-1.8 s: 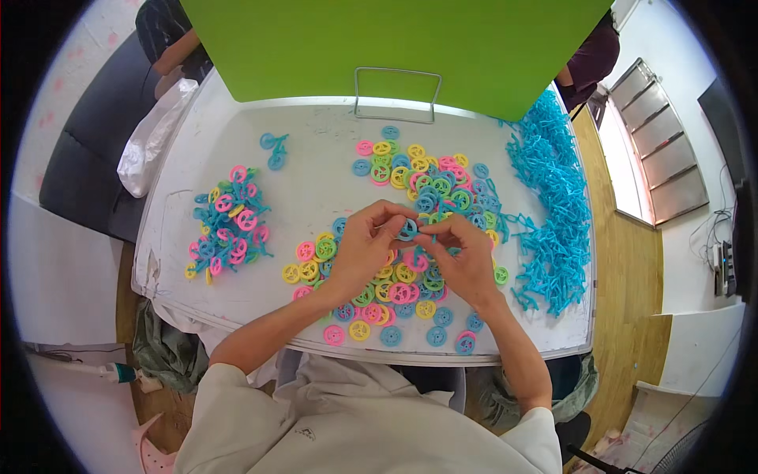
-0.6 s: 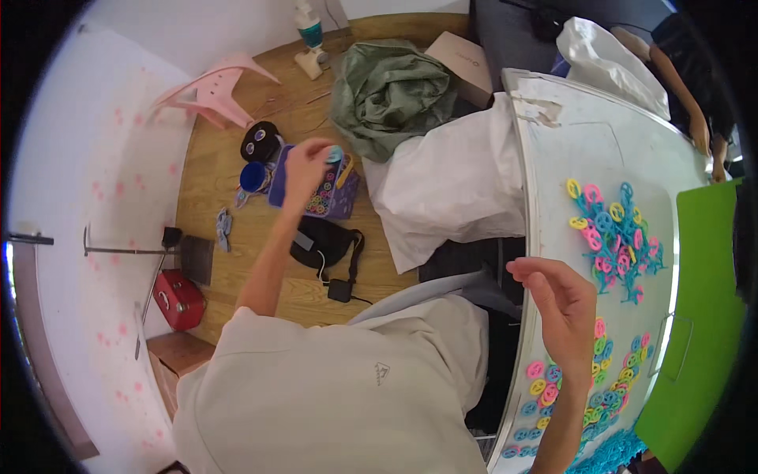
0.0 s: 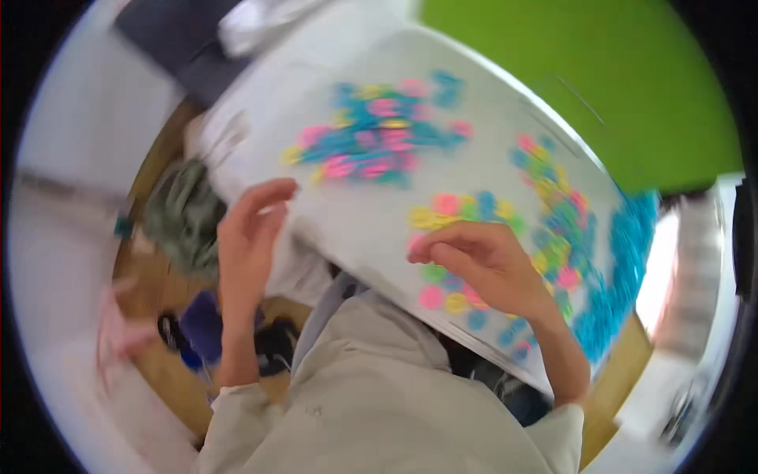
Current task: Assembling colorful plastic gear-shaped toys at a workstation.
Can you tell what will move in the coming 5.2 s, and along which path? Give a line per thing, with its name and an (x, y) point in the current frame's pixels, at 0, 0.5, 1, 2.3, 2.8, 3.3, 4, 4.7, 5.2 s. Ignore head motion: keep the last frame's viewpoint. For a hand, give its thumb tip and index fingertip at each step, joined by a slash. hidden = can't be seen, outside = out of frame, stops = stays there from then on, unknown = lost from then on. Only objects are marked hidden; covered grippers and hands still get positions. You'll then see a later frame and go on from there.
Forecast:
pink plastic wheel: hidden hidden hidden (552, 223) (562, 237) (554, 236) (546, 234) (556, 237) (557, 237)
teal plastic stem: hidden hidden (616, 277) (585, 267) (573, 259) (565, 262) (561, 262) (570, 251) (571, 250)
left hand: (285, 211)/(293, 191) (528, 252)/(544, 239) (525, 219)/(535, 215) (546, 220)/(549, 212) (569, 230)/(561, 229) (561, 231)/(553, 227) (551, 226)/(545, 227) (559, 233)/(559, 231) (556, 233)/(560, 229)
right hand: (442, 251)/(425, 249) (622, 293)/(629, 283) (614, 281)/(618, 275) (571, 257)/(578, 242) (560, 256)/(567, 244) (554, 260)/(563, 247) (552, 261)/(562, 251) (559, 251)/(561, 243) (569, 248)/(562, 240)

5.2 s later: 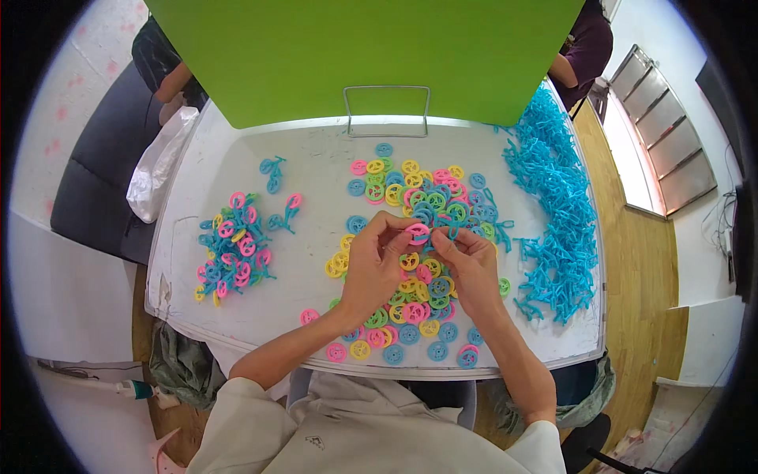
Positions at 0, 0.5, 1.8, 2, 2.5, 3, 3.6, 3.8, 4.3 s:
pink plastic wheel: (417, 233) (414, 231) (421, 231) (414, 235) (442, 261) hidden hidden hidden hidden
teal plastic stem: (443, 233) (444, 234) (450, 229) (445, 238) (444, 223) (442, 243) (442, 260) (440, 230) (436, 235)
pink plastic wheel: hidden hidden hidden hidden hidden (423, 247) (420, 255) (410, 232) (410, 235)
left hand: (408, 232)/(415, 224) (406, 229)/(413, 222) (418, 237)/(419, 218) (419, 243)/(418, 224) (406, 262)/(408, 253) (421, 244)/(420, 241) (425, 260)/(425, 247) (413, 235)/(413, 226) (413, 236)/(408, 232)
right hand: (435, 234)/(431, 230) (437, 236)/(437, 231) (437, 241)/(442, 228) (435, 244)/(442, 222) (457, 223)/(458, 211) (431, 257)/(440, 219) (428, 264)/(427, 220) (430, 251)/(442, 213) (428, 244)/(435, 233)

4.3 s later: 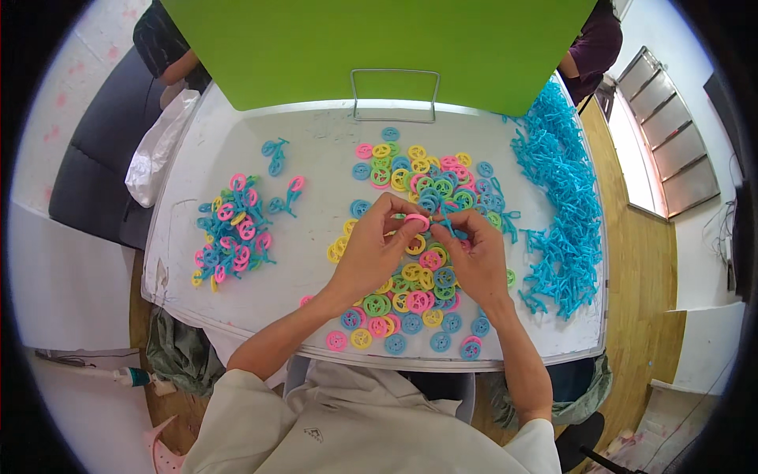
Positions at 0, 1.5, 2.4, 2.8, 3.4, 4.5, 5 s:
teal plastic stem: (443, 223) (430, 239) (420, 244) (424, 246) (425, 246) hidden (271, 191)
pink plastic wheel: (417, 222) (421, 218) (413, 225) (415, 225) (416, 225) (273, 167) (258, 179)
left hand: (419, 223)/(414, 218) (413, 214)/(420, 203) (408, 218)/(416, 212) (411, 221)/(417, 212) (412, 217)/(417, 213) (264, 165)/(273, 164) (249, 179)/(264, 176)
right hand: (435, 231)/(442, 221) (437, 233)/(440, 220) (427, 236)/(438, 233) (429, 236)/(441, 234) (427, 231)/(434, 232) (516, 199)/(516, 186) (535, 240)/(543, 224)

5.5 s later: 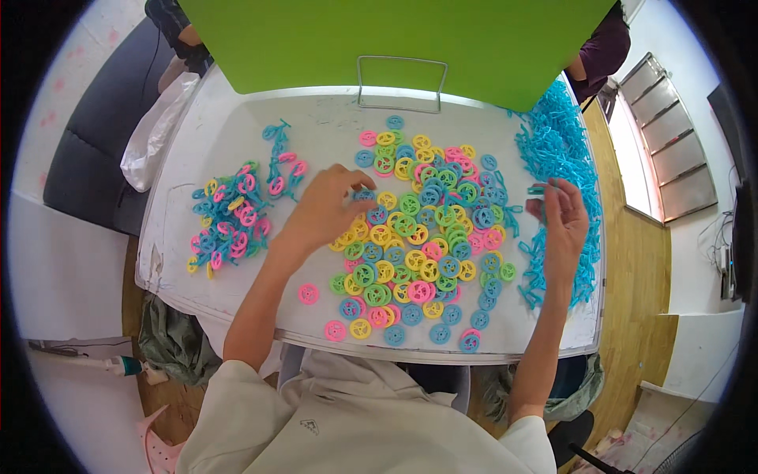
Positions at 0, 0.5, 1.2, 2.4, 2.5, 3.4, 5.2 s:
blue plastic wheel: (364, 194) (416, 215) (415, 221) (421, 219) (418, 222) hidden hidden
teal plastic stem: (538, 190) (485, 204) (446, 225) (451, 217) (450, 219) (459, 208) (449, 213)
left hand: (363, 200)/(365, 188) (417, 216)/(415, 206) (415, 220)/(416, 216) (413, 211)/(428, 205) (412, 212)/(425, 209) (322, 270)/(297, 230) (420, 204)/(420, 199)
right hand: (545, 192)/(549, 181) (479, 206)/(481, 198) (442, 234)/(442, 224) (439, 222)/(442, 216) (436, 224)/(440, 214) (459, 209)/(460, 201) (437, 225)/(442, 204)

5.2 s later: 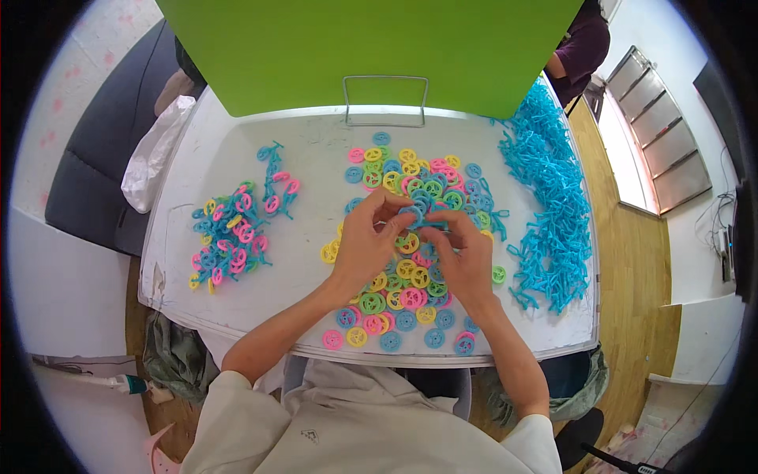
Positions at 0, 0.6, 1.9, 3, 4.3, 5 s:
teal plastic stem: hidden hidden hidden (545, 193) (439, 229) (438, 230)
left hand: (408, 215)/(407, 210) (408, 219)/(414, 211) (267, 176)/(271, 166) (409, 231)/(413, 216) (413, 223)/(423, 226) (410, 233)/(416, 227)
right hand: (425, 234)/(429, 213) (425, 234)/(427, 226) (493, 230)/(501, 211) (538, 198)/(544, 180) (440, 234)/(441, 218) (427, 239)/(431, 223)

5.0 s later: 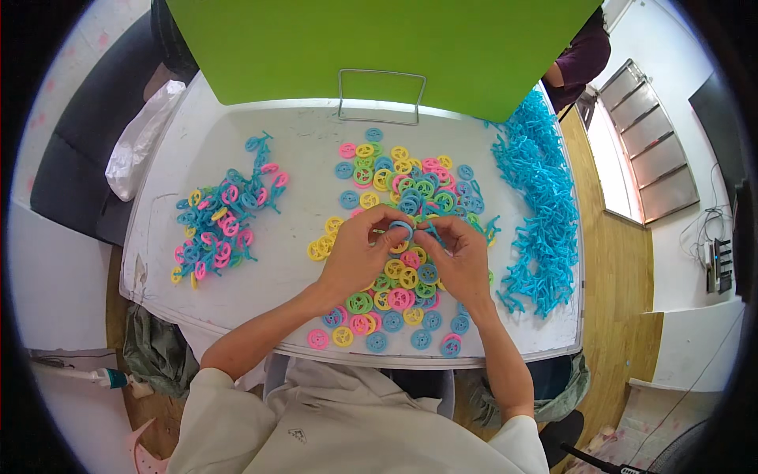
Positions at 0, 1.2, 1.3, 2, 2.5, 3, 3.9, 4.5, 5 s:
blue plastic wheel: (349, 199) (349, 199) (349, 199) (349, 199) (390, 216) (391, 229) (408, 229) (404, 226) (411, 226)
left hand: (401, 233)/(406, 226) (396, 227)/(406, 216) (394, 228)/(405, 217) (360, 194)/(362, 181) (384, 213)/(383, 205) (385, 228)/(388, 223) (392, 226)/(410, 213) (390, 227)/(405, 216) (394, 227)/(404, 221)

